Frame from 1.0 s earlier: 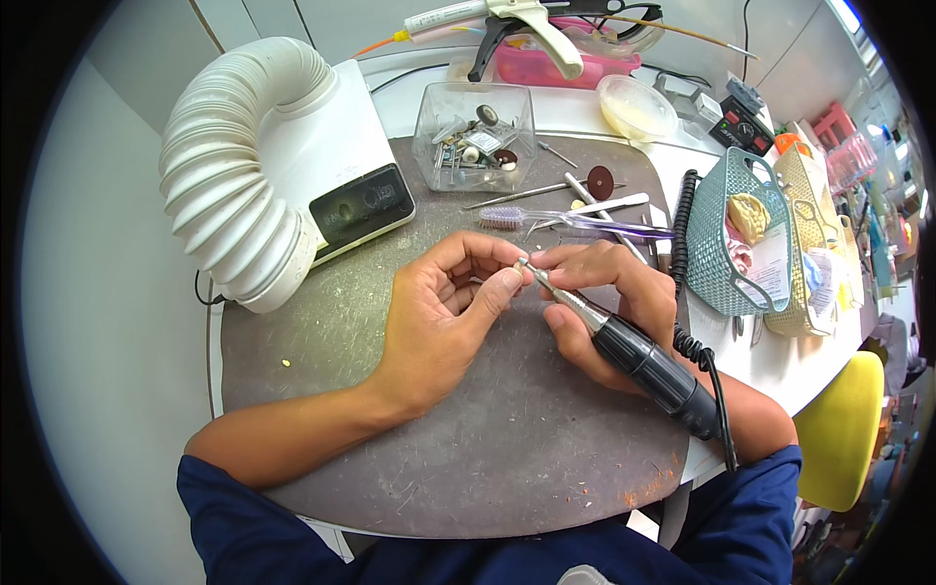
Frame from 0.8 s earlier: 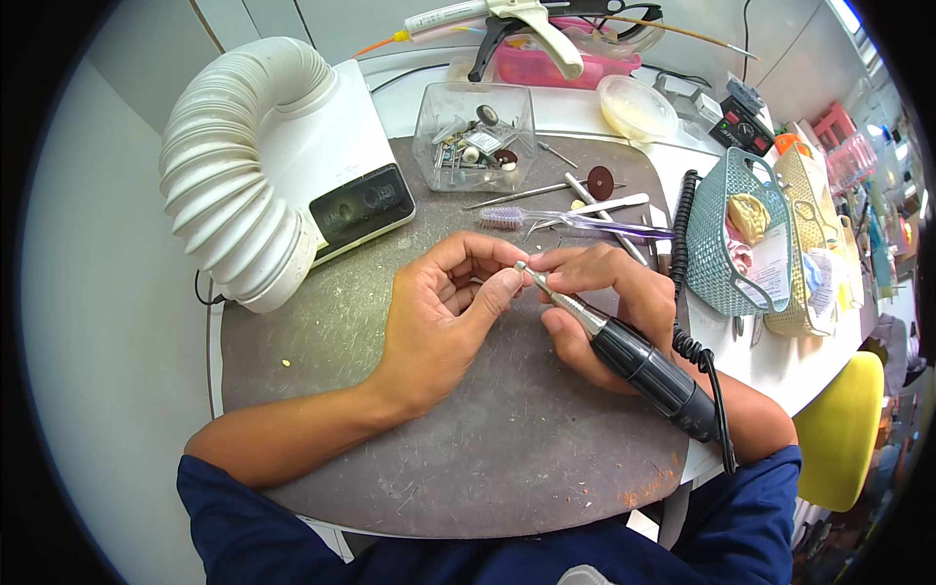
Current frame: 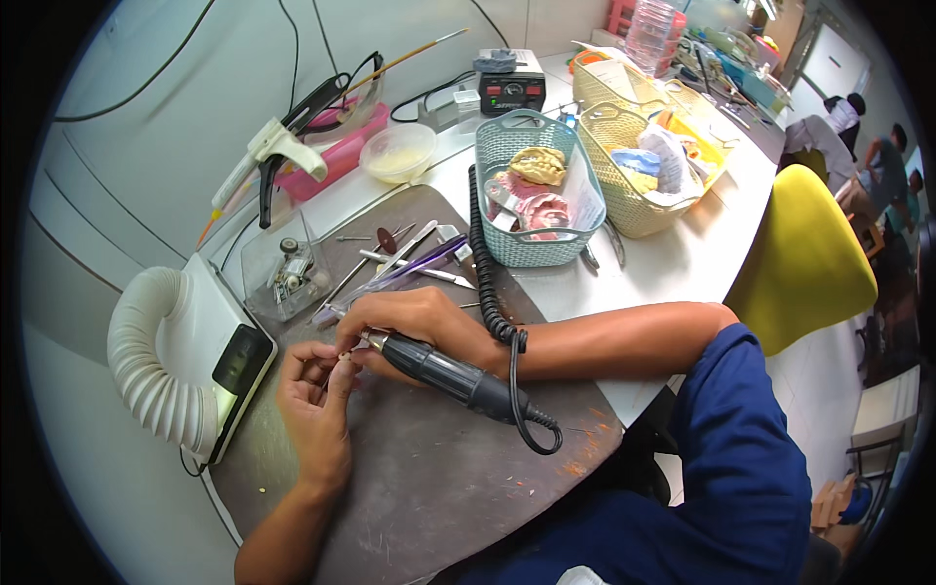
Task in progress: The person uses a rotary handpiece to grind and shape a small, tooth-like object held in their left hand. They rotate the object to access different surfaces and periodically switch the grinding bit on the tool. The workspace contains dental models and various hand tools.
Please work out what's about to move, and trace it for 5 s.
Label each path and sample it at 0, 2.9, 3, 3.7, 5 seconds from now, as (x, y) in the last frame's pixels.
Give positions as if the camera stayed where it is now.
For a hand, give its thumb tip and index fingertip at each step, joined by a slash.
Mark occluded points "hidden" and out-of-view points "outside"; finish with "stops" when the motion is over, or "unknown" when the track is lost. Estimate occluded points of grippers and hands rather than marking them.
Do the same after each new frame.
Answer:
black rotary handpiece: (443, 374) (408, 368) (408, 366) (458, 337) (466, 341)
left hand: (346, 361)/(333, 351) (312, 359)/(311, 347) (313, 354)/(312, 342) (327, 355)/(329, 333) (347, 361)/(345, 347)
right hand: (362, 362)/(346, 341) (344, 356)/(341, 336) (344, 354)/(340, 335) (372, 339)/(362, 324) (379, 361)/(377, 342)

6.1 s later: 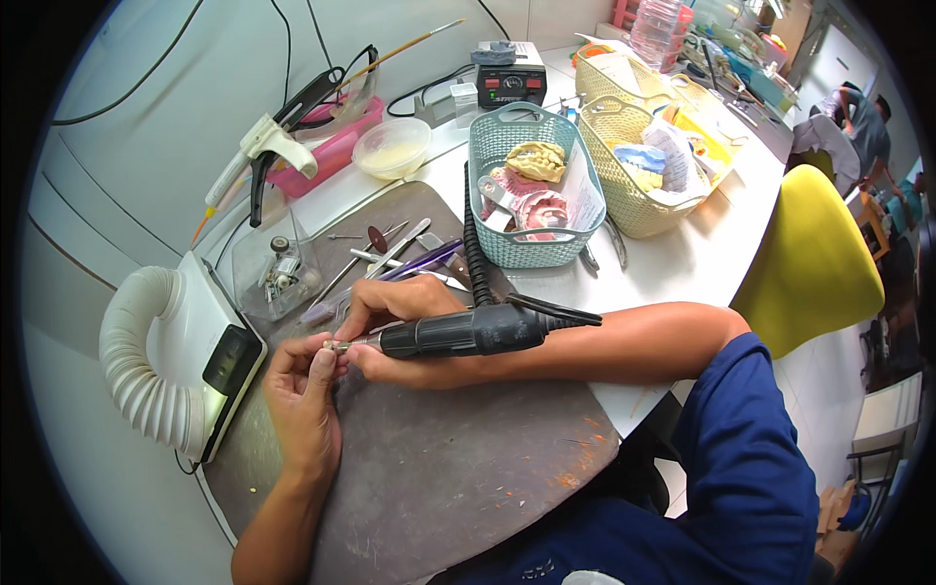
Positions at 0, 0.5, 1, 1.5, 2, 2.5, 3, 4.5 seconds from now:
black rotary handpiece: (442, 335) (439, 332) (439, 330) (445, 324) (445, 321) (449, 322) (471, 321) (462, 329)
left hand: (325, 351)/(324, 337) (322, 349)/(325, 334) (325, 350)/(326, 336) (329, 353)/(324, 336) (332, 354)/(326, 336) (336, 354)/(332, 337) (332, 346)/(333, 329) (339, 348)/(344, 331)
right hand: (357, 358)/(357, 334) (357, 358)/(363, 334) (360, 356)/(363, 336) (362, 353)/(360, 333) (362, 352)/(363, 332) (363, 351)/(365, 333) (374, 333)/(374, 317) (372, 347)/(370, 329)

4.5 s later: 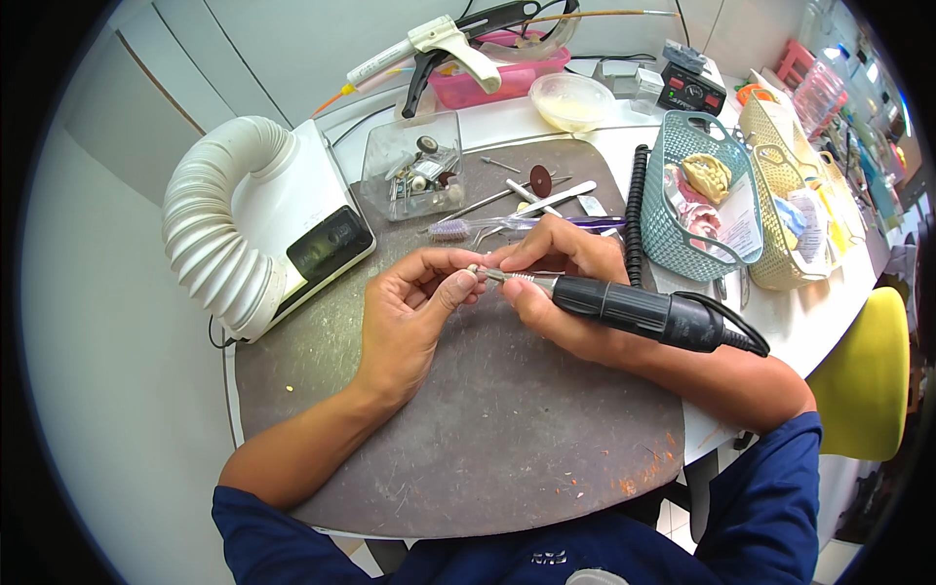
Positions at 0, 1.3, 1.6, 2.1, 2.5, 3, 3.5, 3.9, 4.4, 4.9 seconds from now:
black rotary handpiece: (614, 304) (617, 294) (619, 292) (617, 293) (620, 291) (612, 299) (615, 299) (618, 288) (621, 296) (623, 287)

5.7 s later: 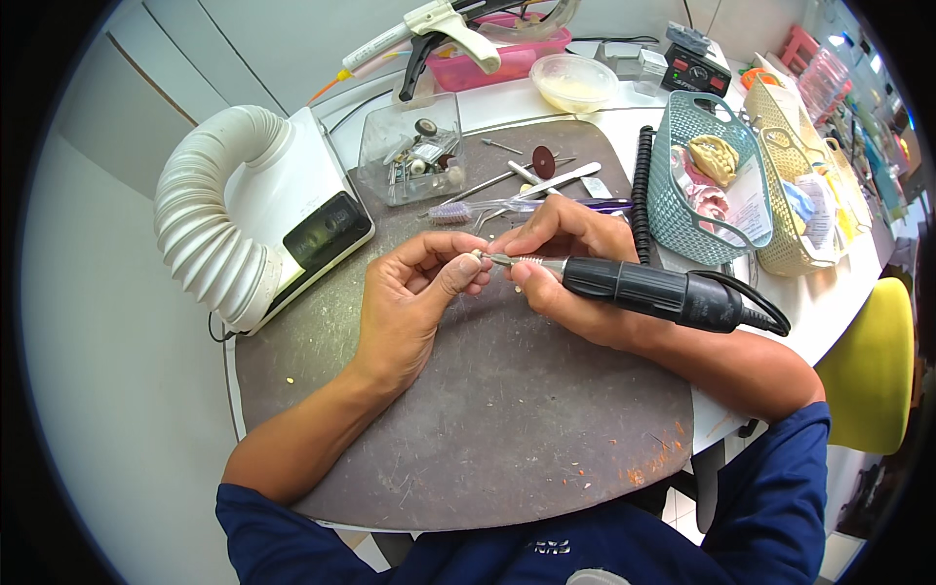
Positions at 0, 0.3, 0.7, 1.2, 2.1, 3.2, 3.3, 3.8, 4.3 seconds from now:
black rotary handpiece: (626, 287) (626, 278) (631, 281) (621, 302) (613, 318) stops
right hand: (518, 269)/(518, 250) (521, 267)/(520, 250) (521, 260)/(525, 246) (525, 269)/(533, 240) (525, 296)/(527, 259) (527, 289)/(528, 254) (527, 290)/(528, 254) (522, 294)/(523, 265) (522, 296)/(523, 264)

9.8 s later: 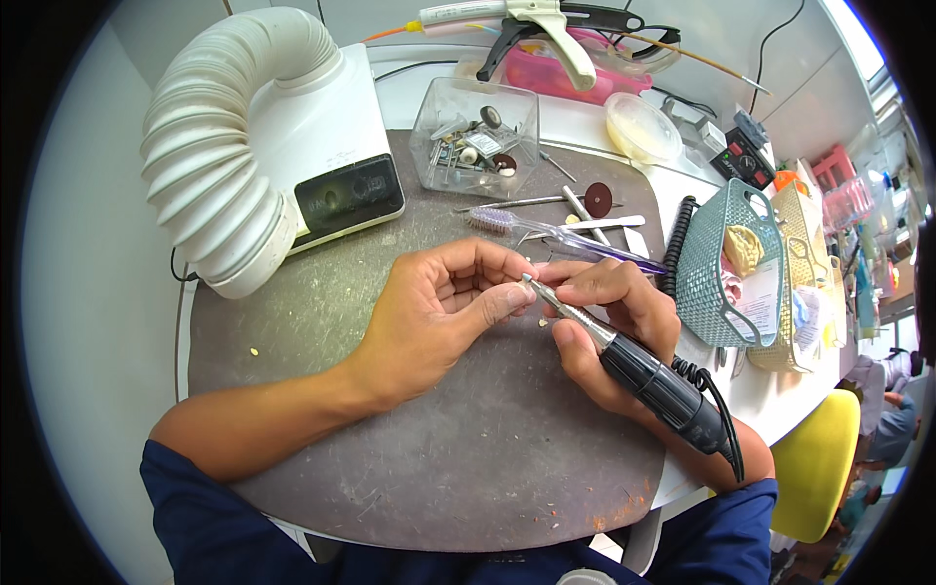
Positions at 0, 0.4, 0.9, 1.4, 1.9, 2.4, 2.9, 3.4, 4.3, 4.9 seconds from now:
black rotary handpiece: (641, 374) (634, 374) (614, 370) (595, 396) (582, 394) (615, 371) (632, 376) stops
small tooth-like piece: (525, 281) (517, 280) (498, 273) (481, 280) (476, 270) (502, 269) (512, 276) stops
left hand: (525, 297)/(530, 276) (512, 292)/(518, 273) (493, 283)/(497, 264) (483, 281)/(481, 264) (474, 268)/(475, 254) (493, 279)/(498, 257) (505, 286)/(510, 268) stops
right hand: (560, 328)/(568, 301) (547, 330)/(559, 295) (542, 326)/(548, 290) (526, 349)/(547, 319) (518, 341)/(543, 308) (551, 318)/(561, 284) (555, 325)/(568, 293) (555, 323)/(568, 296) (551, 330)/(561, 297) (557, 319)/(570, 295)

